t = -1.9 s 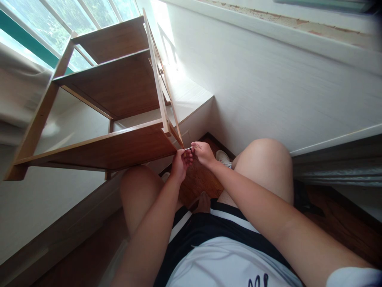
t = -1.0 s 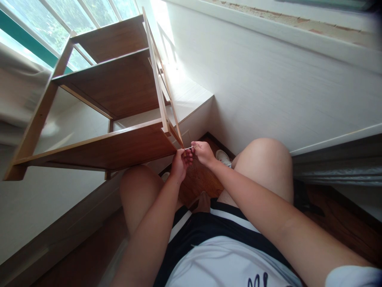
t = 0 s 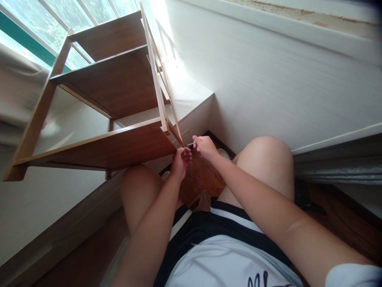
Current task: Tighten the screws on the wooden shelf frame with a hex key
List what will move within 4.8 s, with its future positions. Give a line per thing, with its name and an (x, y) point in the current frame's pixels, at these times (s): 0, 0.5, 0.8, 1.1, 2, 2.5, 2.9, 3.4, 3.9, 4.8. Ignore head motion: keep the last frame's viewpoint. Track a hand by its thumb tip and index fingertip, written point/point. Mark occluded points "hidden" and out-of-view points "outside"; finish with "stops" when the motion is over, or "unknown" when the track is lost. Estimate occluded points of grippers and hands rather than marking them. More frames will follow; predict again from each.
wooden three-tier shelf: (108, 101) (107, 101) (106, 101) (106, 101) (106, 101) (105, 102) (106, 101) (106, 101) (106, 101) (89, 100)
small metal hex key: (191, 144) (188, 147) (189, 147) (189, 148) (188, 148) (188, 148) (187, 148) (187, 148) (188, 148) (182, 144)
left hand: (184, 149)/(189, 151) (183, 150)/(188, 151) (182, 150)/(185, 153) (182, 149)/(184, 153) (181, 148)/(184, 153) (179, 147)/(183, 152) (180, 148)/(183, 153) (180, 148)/(183, 152) (181, 149)/(183, 153) (175, 158)/(175, 159)
right hand: (192, 136)/(195, 148) (190, 140)/(193, 150) (189, 140)/(192, 152) (190, 141)/(192, 153) (190, 143)/(193, 153) (190, 142)/(193, 153) (188, 141)/(193, 151) (189, 144)/(192, 151) (188, 141)/(195, 152) (184, 138)/(189, 149)

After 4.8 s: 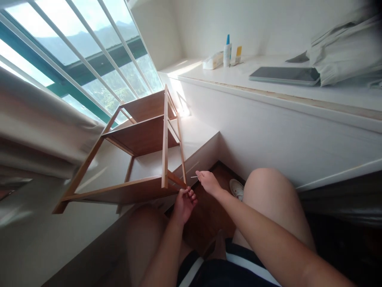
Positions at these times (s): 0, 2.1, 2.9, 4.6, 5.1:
wooden three-tier shelf: (134, 151) (124, 160) stops
left hand: (188, 191)/(188, 192) (110, 251)/(117, 243) (176, 210)/(178, 206) unknown
right hand: (196, 171)/(201, 182) (177, 191)/(174, 194) unknown

